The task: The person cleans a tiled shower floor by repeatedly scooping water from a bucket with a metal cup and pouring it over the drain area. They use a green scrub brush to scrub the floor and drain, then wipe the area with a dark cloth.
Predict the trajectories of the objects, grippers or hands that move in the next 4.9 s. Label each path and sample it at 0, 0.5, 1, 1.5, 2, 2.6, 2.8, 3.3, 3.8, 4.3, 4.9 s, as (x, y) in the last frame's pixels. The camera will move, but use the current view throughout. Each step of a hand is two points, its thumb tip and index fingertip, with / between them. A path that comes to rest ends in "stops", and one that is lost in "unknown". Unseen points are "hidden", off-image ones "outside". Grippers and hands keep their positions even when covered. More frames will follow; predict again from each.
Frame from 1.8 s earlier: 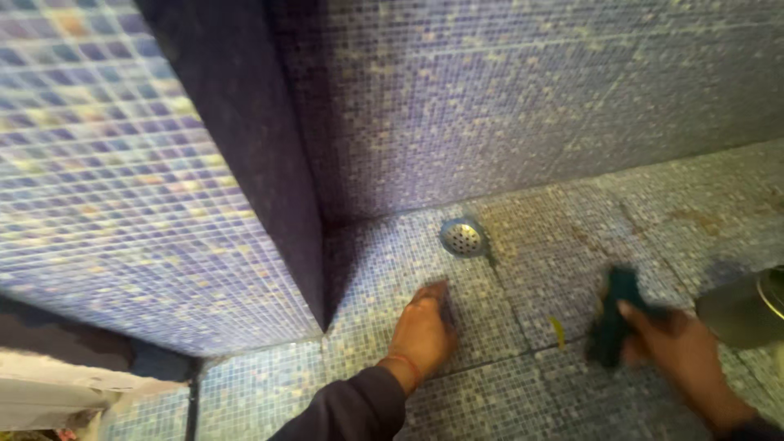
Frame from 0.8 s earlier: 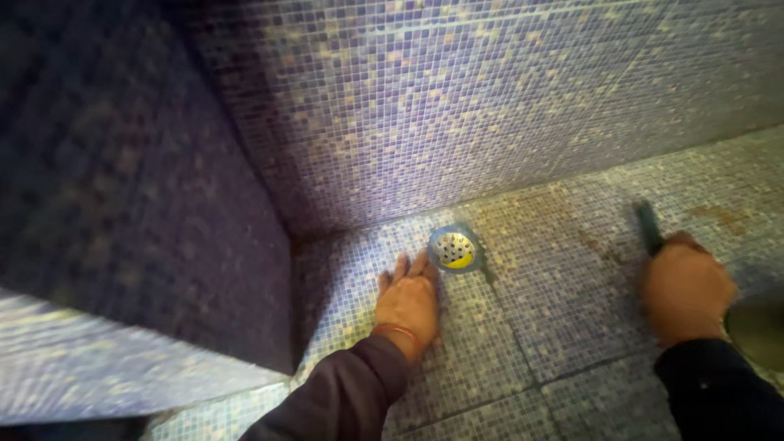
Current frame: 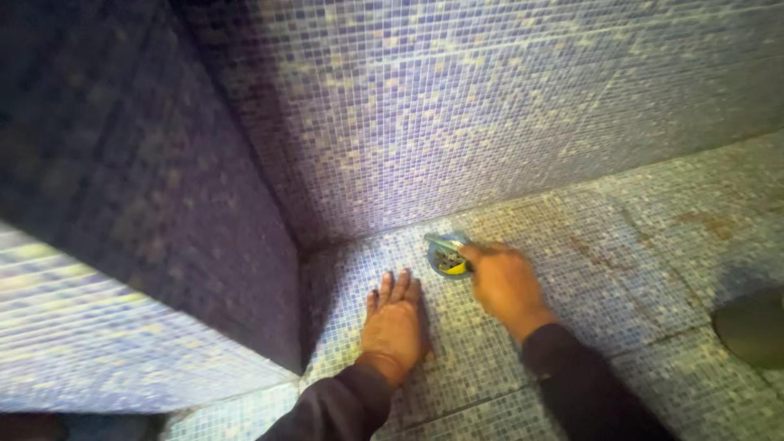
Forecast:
green hand squeegee: (463, 254) (343, 292) (475, 280) (479, 264) (522, 240) (483, 266) (479, 272) (483, 286) (449, 300) (471, 290) (481, 293)
small yellow leaf: (457, 268) (457, 268) (457, 268) (457, 268) (457, 268) (457, 268) (457, 268) (457, 268) (457, 268) (457, 268) (429, 276)
left hand: (423, 343)/(411, 277) (352, 312)/(331, 274) (412, 327)/(407, 294) (425, 309)/(421, 291) (423, 311)/(419, 290) (425, 318)/(418, 288) (426, 315)/(420, 289) (423, 315)/(418, 288) (420, 310)/(408, 279) (416, 318)/(417, 283) (441, 328)/(440, 331)
right hand: (477, 267)/(465, 249) (348, 288)/(343, 277) (470, 276)/(478, 256) (497, 262)/(491, 263) (501, 251)/(485, 244) (504, 258)/(482, 255) (495, 272)/(480, 266) (498, 304)/(486, 287) (472, 317)/(461, 297) (484, 313)/(476, 287) (494, 307)/(490, 287)

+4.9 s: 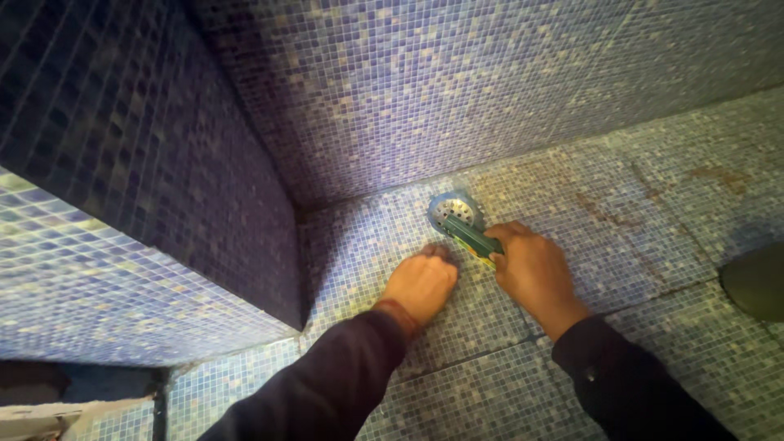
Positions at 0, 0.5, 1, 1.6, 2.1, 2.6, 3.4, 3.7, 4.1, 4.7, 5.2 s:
green hand squeegee: (480, 241) (449, 313) (456, 230) (486, 251) outside hidden hidden outside (486, 348) (456, 305) (456, 305)
small yellow leaf: (421, 224) (403, 224) (376, 218) outside hidden hidden hidden hidden hidden hidden hidden
left hand: (440, 278)/(440, 281) (399, 226)/(396, 224) (384, 224)/(384, 223) (317, 294)/(319, 297) outside outside outside outside (416, 364)/(418, 344) (394, 314)/(404, 283) (389, 350)/(388, 295)
right hand: (493, 255)/(490, 236) (461, 331)/(448, 299) (453, 234)/(459, 209) (504, 252)/(498, 222) outside outside outside (394, 426)/(380, 381) (487, 319)/(480, 297) (453, 245)/(459, 235) (409, 254)/(409, 254)

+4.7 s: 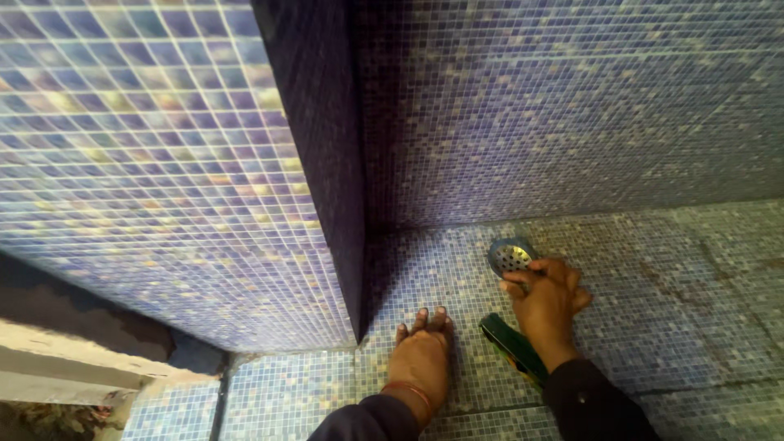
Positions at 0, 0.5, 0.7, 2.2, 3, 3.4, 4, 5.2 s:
green hand squeegee: (516, 350) (516, 350) (516, 350) (515, 378) outside (418, 419) (420, 302) (549, 302)
left hand: (434, 348)/(448, 319) (425, 383)/(433, 327) (359, 386)/(364, 373) outside/(300, 426) outside/(228, 389) (352, 414)/(345, 370) (433, 379)/(401, 282) (423, 405)/(444, 294)
right hand: (504, 290)/(511, 283) (461, 291)/(460, 291) (379, 347)/(377, 348) (503, 371)/(533, 329) (240, 435)/(263, 424) (409, 384)/(423, 357) (422, 277)/(431, 280) (541, 327)/(521, 296)

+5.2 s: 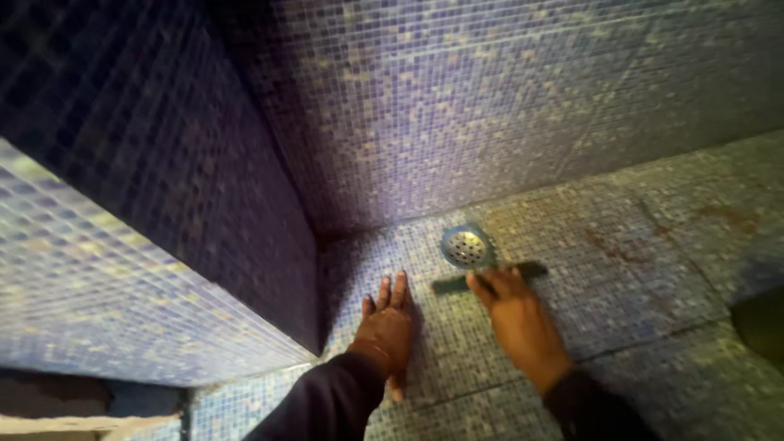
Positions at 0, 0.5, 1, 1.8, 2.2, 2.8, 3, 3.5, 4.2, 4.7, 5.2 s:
green hand squeegee: (488, 278) (613, 225) (543, 233) (501, 259) (435, 296) (438, 285) (377, 341) (453, 285) (425, 361) (348, 325) (337, 308)
left hand: (393, 397)/(401, 286) (395, 381)/(406, 296) (399, 361)/(405, 297) (397, 394)/(409, 301) (392, 393)/(415, 303) (379, 384)/(382, 334) (361, 395)/(365, 339) (348, 423)/(341, 355) (383, 425)/(370, 353) outside/(305, 369) (326, 409)/(332, 339)
right hand: (494, 301)/(472, 275) (619, 235)/(617, 231) (518, 232)/(518, 238) (499, 284)/(501, 281) (456, 328)/(447, 302) (435, 313)/(445, 296) (364, 345)/(375, 329) (468, 308)/(465, 294) (445, 365)/(423, 351) (361, 329)/(332, 321) (326, 331)/(332, 285)

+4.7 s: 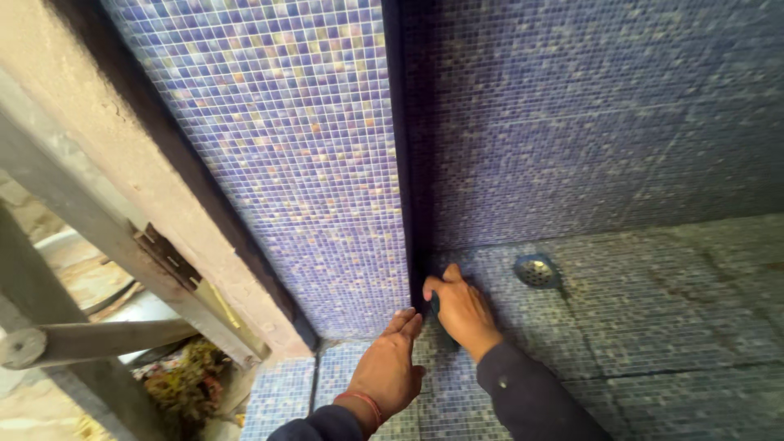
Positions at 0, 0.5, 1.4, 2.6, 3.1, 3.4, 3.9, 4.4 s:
green hand squeegee: (439, 309) (431, 292) (419, 279) stops
metal cup: outside outside outside outside outside outside outside (767, 217)
dark cloth: hidden hidden hidden outside outside outside (765, 395) (738, 334)
left hand: (419, 371)/(416, 316) (429, 345)/(437, 299) (575, 380)/(581, 331) outside (680, 287)/(618, 269) (680, 396)/(680, 366) outside (758, 234)/(756, 214)
right hand: (452, 306)/(431, 296) (430, 297)/(434, 270) (677, 350)/(695, 316) outside outside outside (757, 385)/outside (772, 299)/outside

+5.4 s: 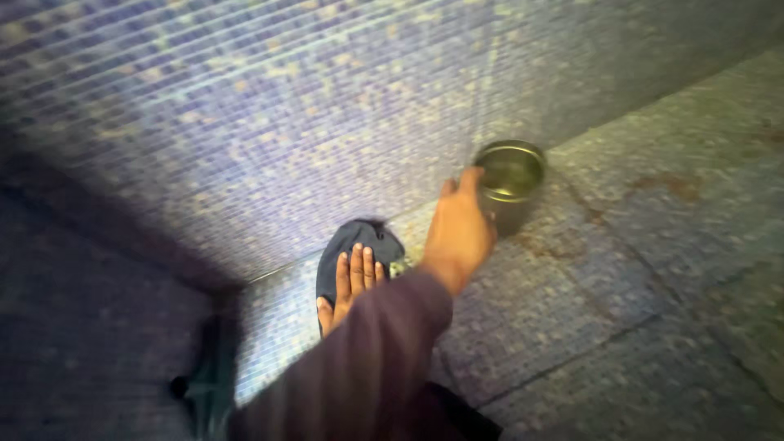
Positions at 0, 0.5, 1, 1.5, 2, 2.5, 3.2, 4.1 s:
metal cup: (507, 184) (498, 191) (498, 191) (498, 191) (512, 177) (506, 196) (433, 226) (434, 230)
dark cloth: (358, 263) (285, 338) outside outside outside outside outside outside
white plastic bucket: outside outside outside outside outside outside (744, 153) (666, 154)
left hand: (486, 215)/(476, 172) (278, 300)/(269, 280) (290, 353)/(288, 328) (512, 304)/(485, 232) (548, 224)/(545, 170) (495, 214)/(497, 204) (430, 257)/(429, 234) outside/(362, 396)
right hand: (317, 303)/(340, 255) (259, 361)/(255, 308) outside/(280, 395) unknown

